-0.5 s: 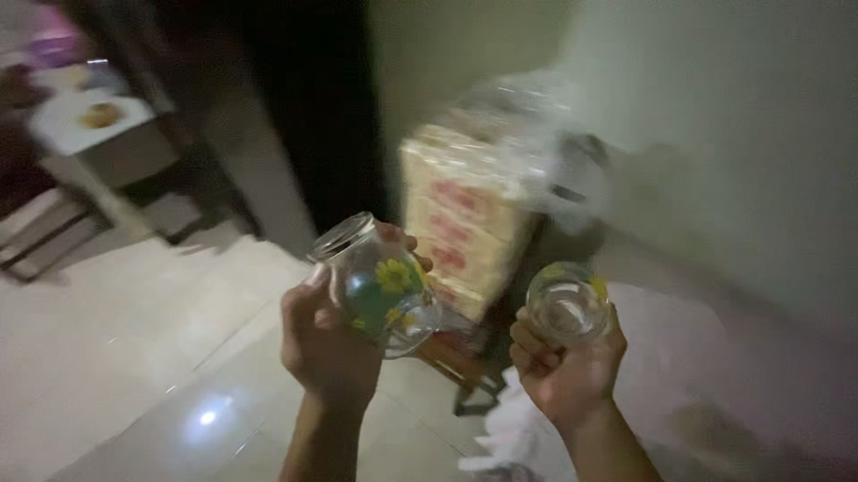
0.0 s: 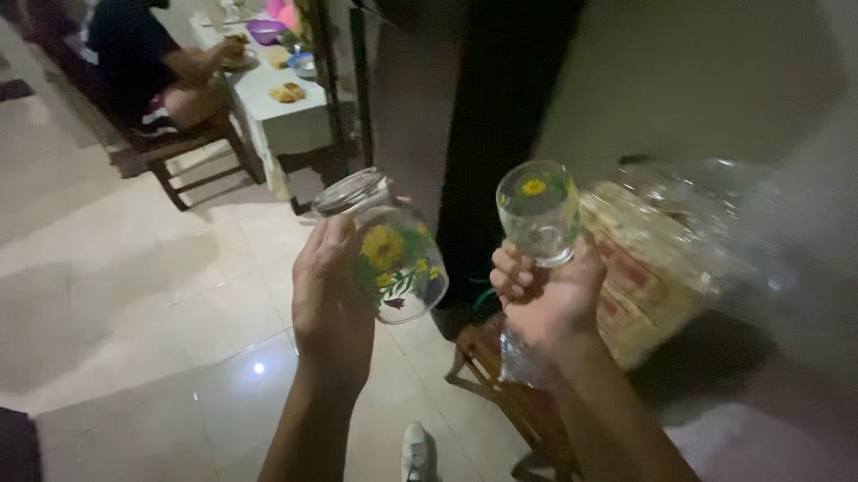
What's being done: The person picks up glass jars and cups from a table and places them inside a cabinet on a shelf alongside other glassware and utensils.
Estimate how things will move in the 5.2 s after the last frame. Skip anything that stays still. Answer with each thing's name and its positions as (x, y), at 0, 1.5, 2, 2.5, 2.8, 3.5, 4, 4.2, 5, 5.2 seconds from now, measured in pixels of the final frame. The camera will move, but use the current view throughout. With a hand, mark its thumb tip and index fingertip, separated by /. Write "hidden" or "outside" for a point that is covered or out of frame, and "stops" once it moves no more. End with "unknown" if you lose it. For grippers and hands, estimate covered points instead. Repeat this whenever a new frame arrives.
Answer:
glass jar with yellow flower print: (383, 248) outside outside outside outside outside outside outside outside outside
rounded glass cup with yellow flower print: (539, 212) outside outside outside outside outside outside stops
left hand: (334, 237)/(381, 197) outside outside outside outside outside outside outside outside outside
right hand: (573, 228)/(531, 237) outside outside outside outside outside outside outside stops

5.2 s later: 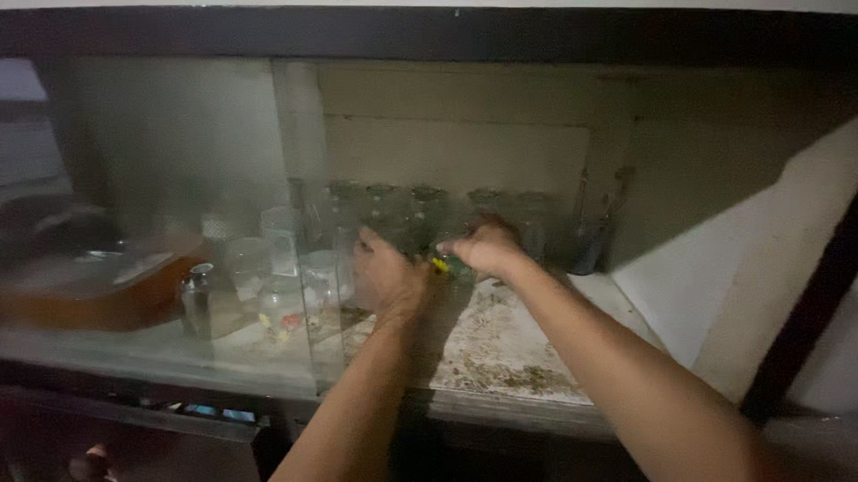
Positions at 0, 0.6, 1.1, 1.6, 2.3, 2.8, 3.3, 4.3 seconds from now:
left hand: (426, 262)/(369, 233) (360, 224)/(384, 245) (468, 331)/(397, 303) outside unknown
right hand: (438, 247)/(474, 239) (445, 246)/(483, 221) (494, 305)/(511, 275) outside unknown

